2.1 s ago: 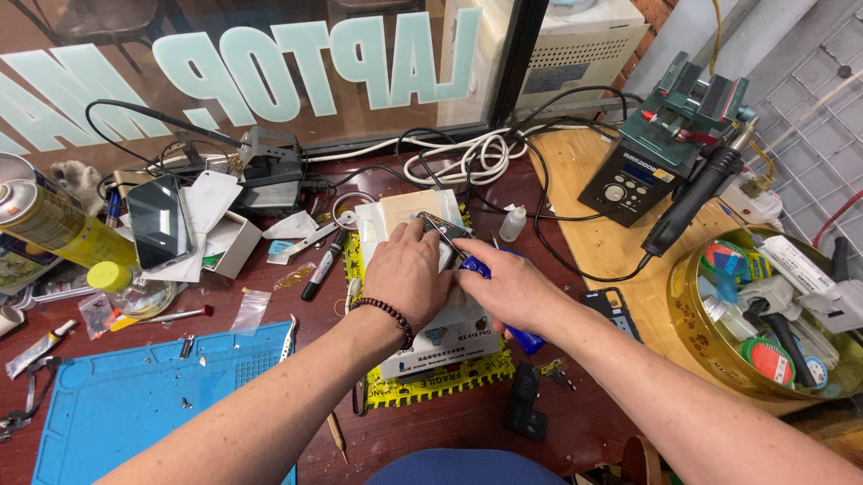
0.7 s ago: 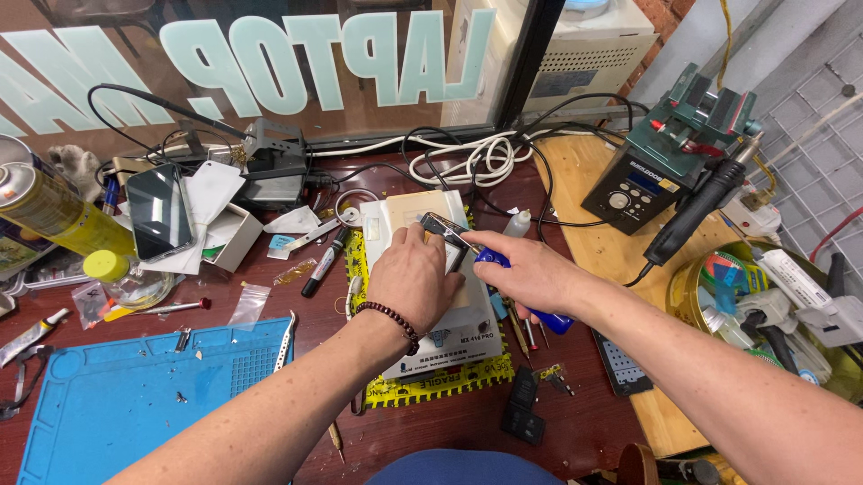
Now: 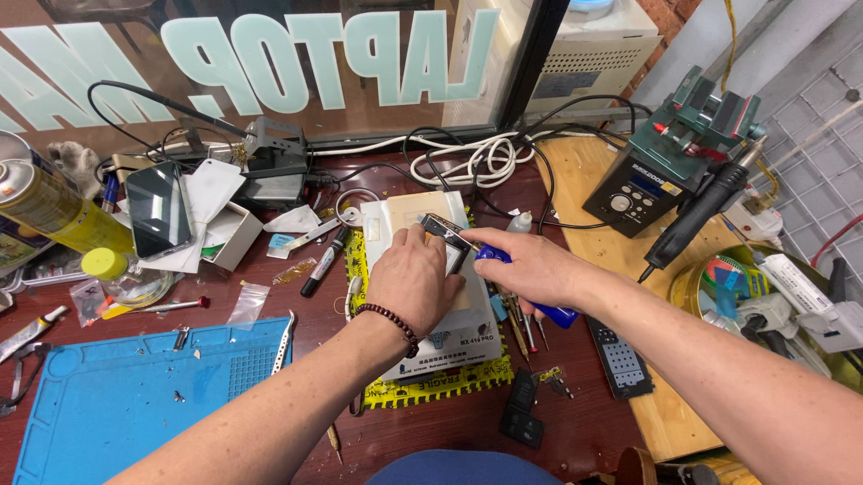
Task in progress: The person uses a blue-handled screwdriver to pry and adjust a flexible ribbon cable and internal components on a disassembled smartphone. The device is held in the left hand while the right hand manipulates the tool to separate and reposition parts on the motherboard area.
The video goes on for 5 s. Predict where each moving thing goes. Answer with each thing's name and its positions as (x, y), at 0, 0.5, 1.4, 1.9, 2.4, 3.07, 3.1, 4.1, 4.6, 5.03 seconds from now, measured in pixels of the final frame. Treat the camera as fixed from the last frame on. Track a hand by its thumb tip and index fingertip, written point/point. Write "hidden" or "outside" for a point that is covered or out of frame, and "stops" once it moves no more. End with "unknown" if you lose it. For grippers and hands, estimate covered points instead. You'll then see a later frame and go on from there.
blue-handled screwdriver tool: (520, 280) (521, 280) (519, 275) (514, 268) (521, 270) (524, 265) (525, 265) (525, 261) (523, 263) (519, 265)

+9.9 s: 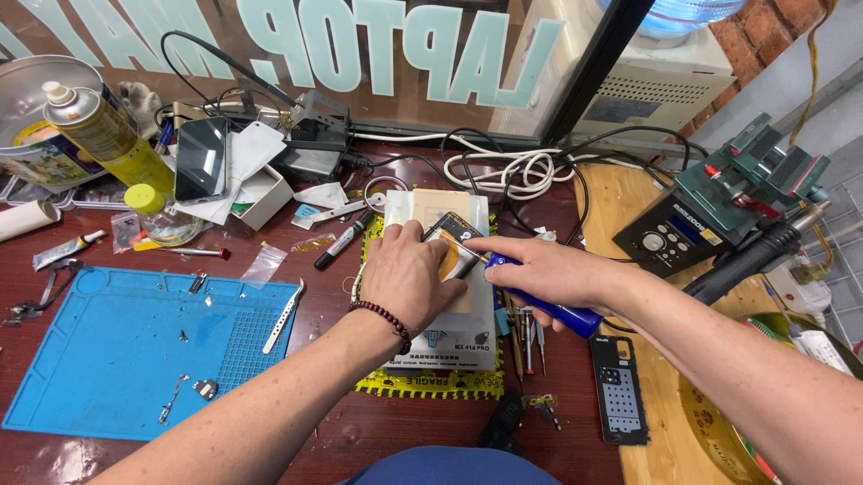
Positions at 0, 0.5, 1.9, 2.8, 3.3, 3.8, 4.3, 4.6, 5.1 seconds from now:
blue-handled screwdriver tool: (531, 287) (534, 287) (530, 299) (530, 302) (528, 302) (530, 301) (522, 304) (476, 295) (432, 283)
left hand: (460, 289)/(442, 261) (459, 289)/(440, 262) (459, 288)/(441, 250) (457, 289)/(444, 249) (456, 287)/(443, 250) (459, 287)/(442, 252) (438, 210)/(436, 217) (409, 181)/(427, 183) (388, 179)/(403, 177)
right hand: (485, 276)/(465, 243) (487, 276)/(465, 244) (492, 283)/(477, 246) (493, 287)/(477, 249) (490, 287)/(475, 248) (498, 271)/(481, 242) (506, 265)/(472, 237) (463, 248)/(436, 224) (400, 239)/(401, 212)

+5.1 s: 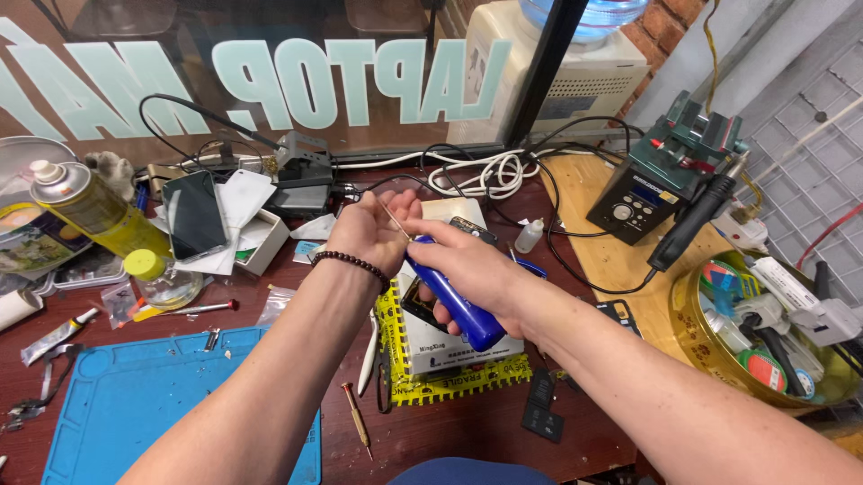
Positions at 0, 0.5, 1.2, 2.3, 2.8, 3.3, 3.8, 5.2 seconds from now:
blue-handled screwdriver tool: (448, 284) (421, 308) (534, 277) (515, 294) (519, 301) (531, 307) (530, 296) (528, 288)
disassembled smartphone with orange ribbon cable: (440, 269) (440, 269) (440, 269) (453, 268) (462, 260) stops
left hand: (373, 201)/(387, 197) (359, 225)/(361, 217) (297, 290)/(292, 299) (421, 269)/(422, 271) (430, 268)/(433, 272) (446, 273)/(445, 276) (454, 284)/(439, 272) (439, 244)/(420, 222)
right hand: (414, 249)/(403, 226) (383, 277)/(374, 267) (505, 247)/(496, 233) (489, 298)/(513, 253) (495, 296)/(510, 262) (507, 306)/(516, 265) (502, 286)/(513, 251) (498, 258)/(498, 236)

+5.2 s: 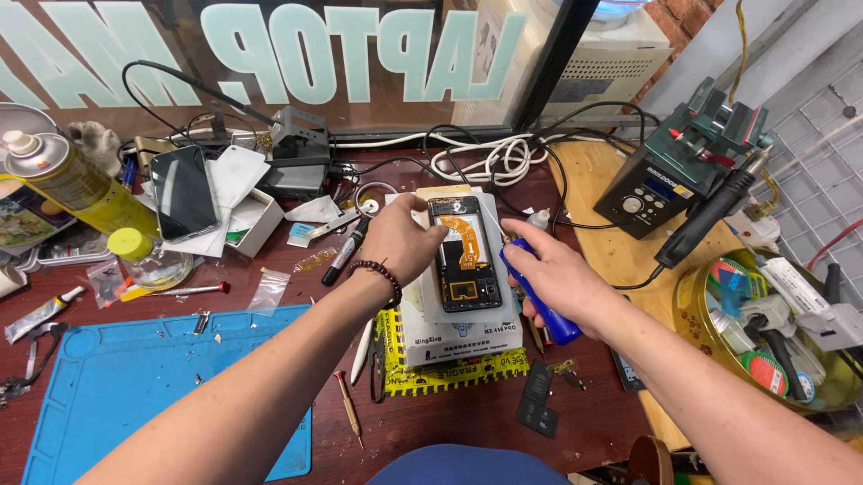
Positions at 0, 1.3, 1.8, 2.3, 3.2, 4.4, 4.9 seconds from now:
blue-handled screwdriver tool: (531, 280) (522, 287) (529, 279) (553, 246) (530, 246) (517, 251) (513, 249)
left hand: (441, 231)/(421, 208) (438, 238)/(461, 211) (436, 240)/(460, 210) (431, 225)/(415, 227) (454, 257)/(439, 214) (456, 257)/(433, 226) (456, 258)/(430, 227)
right hand: (502, 249)/(502, 225) (493, 268)/(484, 233) (495, 261)/(485, 228) (516, 241)/(492, 214) (493, 243)/(465, 219) (479, 247)/(453, 220) (476, 244)/(451, 221)

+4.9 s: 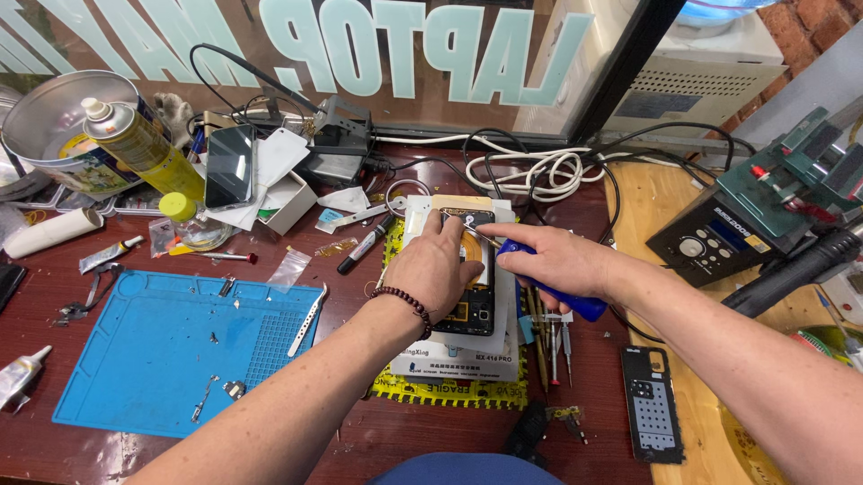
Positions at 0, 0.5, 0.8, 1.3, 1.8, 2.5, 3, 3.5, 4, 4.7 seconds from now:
blue-handled screwdriver tool: (538, 273) (552, 272) (562, 277) (513, 295) (444, 308) (449, 318) (563, 302) (549, 318) (543, 314) (590, 266)
left hand: (477, 271)/(456, 235) (476, 270)/(456, 234) (453, 232)/(454, 228) (386, 202)/(413, 228) (394, 208)/(397, 208) (348, 244)/(354, 241) (345, 220)/(351, 239) (498, 257)/(462, 214) (498, 268)/(479, 237) (497, 269)/(484, 236)
right hand: (497, 261)/(478, 232) (511, 260)/(493, 227) (525, 258)/(505, 225) (475, 268)/(457, 237) (409, 275)/(406, 244) (406, 291)/(408, 262) (523, 271)/(525, 246) (514, 286)/(517, 253) (506, 283)/(508, 249) (542, 256)/(521, 229)

